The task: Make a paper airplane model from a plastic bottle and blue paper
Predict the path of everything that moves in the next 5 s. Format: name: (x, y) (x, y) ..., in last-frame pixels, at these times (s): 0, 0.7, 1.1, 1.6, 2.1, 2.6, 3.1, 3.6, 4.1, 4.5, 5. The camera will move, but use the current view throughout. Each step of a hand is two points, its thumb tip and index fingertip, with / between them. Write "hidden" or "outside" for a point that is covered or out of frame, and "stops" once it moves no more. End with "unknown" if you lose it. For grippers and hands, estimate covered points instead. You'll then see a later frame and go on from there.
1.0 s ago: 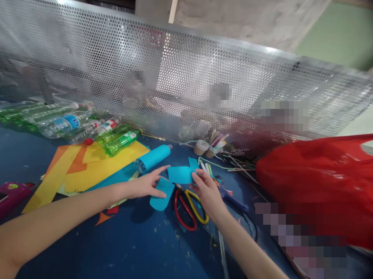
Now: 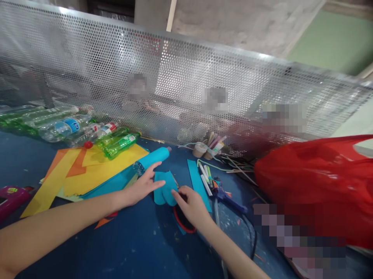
long blue paper strip: (196, 181) (196, 181) (196, 178) (198, 177) (164, 186) (153, 186) (168, 189) (173, 188) (176, 189) stops
rounded blue paper wing: (159, 190) (151, 184) (144, 176) stops
rounded blue paper wing: (170, 188) (160, 187) (158, 186) (155, 178) stops
left hand: (162, 182)/(161, 163) (155, 182)/(163, 164) (153, 180)/(163, 166) (150, 177)/(160, 180) (158, 170)/(158, 181) (159, 169)/(153, 177) (172, 196)/(173, 203) (173, 204)/(177, 191) (175, 199)/(172, 203) (175, 198)/(167, 203) (175, 199)/(157, 199)
right hand: (173, 189)/(180, 202) (197, 188)/(200, 182) (197, 188)/(198, 181) (204, 183)/(198, 180) (175, 193)/(168, 187) (164, 212)/(157, 206) (176, 189)/(179, 193) (179, 185)/(189, 183) (184, 183)/(184, 185) (186, 182)/(187, 185) (186, 183)/(189, 187)

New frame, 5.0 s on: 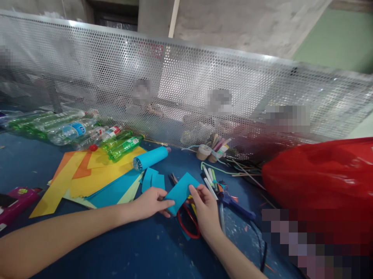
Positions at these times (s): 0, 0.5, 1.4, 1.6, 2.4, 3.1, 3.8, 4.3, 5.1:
long blue paper strip: (181, 193) (181, 193) (181, 193) (181, 193) (183, 186) (181, 179) (180, 177) (179, 178) (179, 184)
left hand: (178, 202)/(160, 202) (178, 201)/(161, 203) (179, 201)/(163, 205) (179, 202)/(164, 205) (176, 195)/(175, 202) (173, 189)/(177, 195) (172, 190)/(172, 198) (173, 196)/(169, 202) (174, 194)/(172, 197)
right hand: (190, 186)/(193, 190) (190, 186)/(191, 190) (190, 186)/(193, 191) (190, 186)/(192, 190) (192, 184)/(191, 186) (174, 198)/(179, 204) (176, 196)/(178, 204) (175, 197)/(178, 205) (176, 194)/(176, 202)

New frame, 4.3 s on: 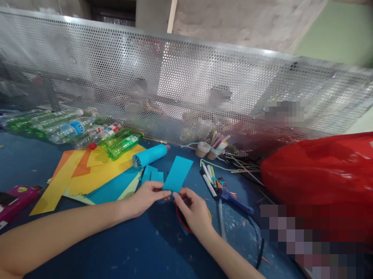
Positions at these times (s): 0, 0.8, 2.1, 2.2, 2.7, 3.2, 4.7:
long blue paper strip: (178, 175) (178, 181) (167, 175) (165, 176) (169, 179) (169, 181) (163, 205)
left hand: (172, 193)/(168, 198) (172, 191)/(171, 194) (164, 173)/(165, 175) (164, 172)/(162, 174) (167, 173)/(160, 177) (164, 171)/(163, 174) (170, 192)/(178, 172)
right hand: (174, 194)/(177, 201) (175, 191)/(175, 198) (174, 190)/(174, 196) (174, 191)/(174, 197) (185, 182)/(185, 186) (186, 181)/(182, 188) (184, 182)/(187, 183)

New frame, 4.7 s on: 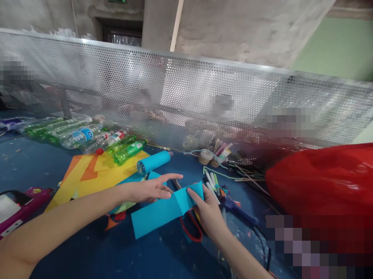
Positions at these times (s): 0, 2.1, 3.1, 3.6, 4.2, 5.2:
scissors with red and yellow handles: (190, 217) (198, 206) (193, 214) (192, 214) (191, 212) hidden
long blue paper strip: (167, 210) (156, 173) (156, 195) (155, 195) (153, 196) (145, 194)
small blue paper offcut: hidden hidden hidden hidden (176, 170) (163, 164)
left hand: (174, 197)/(182, 178) (157, 174)/(166, 153) (155, 198)/(174, 173) (155, 196)/(174, 171) (154, 196)/(173, 171) (152, 189)/(167, 163)
right hand: (188, 189)/(190, 190) (198, 196)/(191, 215) (190, 209)/(186, 230) (189, 208)/(191, 233) (187, 208)/(194, 230) unknown

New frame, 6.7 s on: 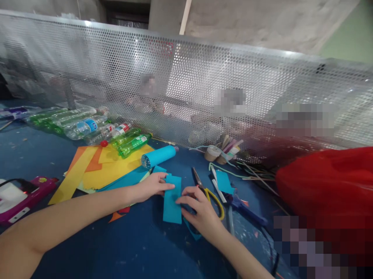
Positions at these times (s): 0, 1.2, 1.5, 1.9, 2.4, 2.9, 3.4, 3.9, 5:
long blue paper strip: (173, 199) (178, 194) (178, 195) (178, 196) (178, 196) (179, 196) (180, 194) stops
left hand: (179, 186)/(175, 185) (181, 194)/(176, 200) (180, 199)/(178, 200) (180, 200)/(175, 202) (181, 199)/(173, 202) (180, 199)/(173, 202) (181, 200)/(178, 201) (182, 199)/(173, 202) (181, 197)/(176, 200)
right hand: (184, 205)/(175, 201) (183, 195)/(187, 203) (182, 195)/(186, 197) (185, 193)/(186, 195) (185, 193)/(187, 197) (185, 193)/(188, 198) (187, 192)/(189, 196) (187, 192)/(189, 196) (177, 202)/(180, 202)

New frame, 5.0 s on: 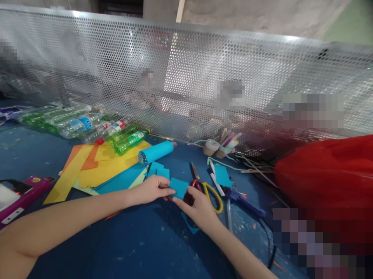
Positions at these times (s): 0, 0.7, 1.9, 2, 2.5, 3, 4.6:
left hand: (178, 192)/(173, 196) (177, 191)/(177, 194) (177, 191)/(177, 194) (177, 191)/(176, 194) (178, 194)/(174, 196) (177, 194)/(172, 192) (176, 185)/(164, 191)
right hand: (174, 197)/(177, 197) (176, 196)/(184, 203) (177, 195)/(184, 204) (177, 195)/(184, 204) (178, 194)/(183, 204) (179, 191)/(184, 202) (192, 182)/(190, 191)

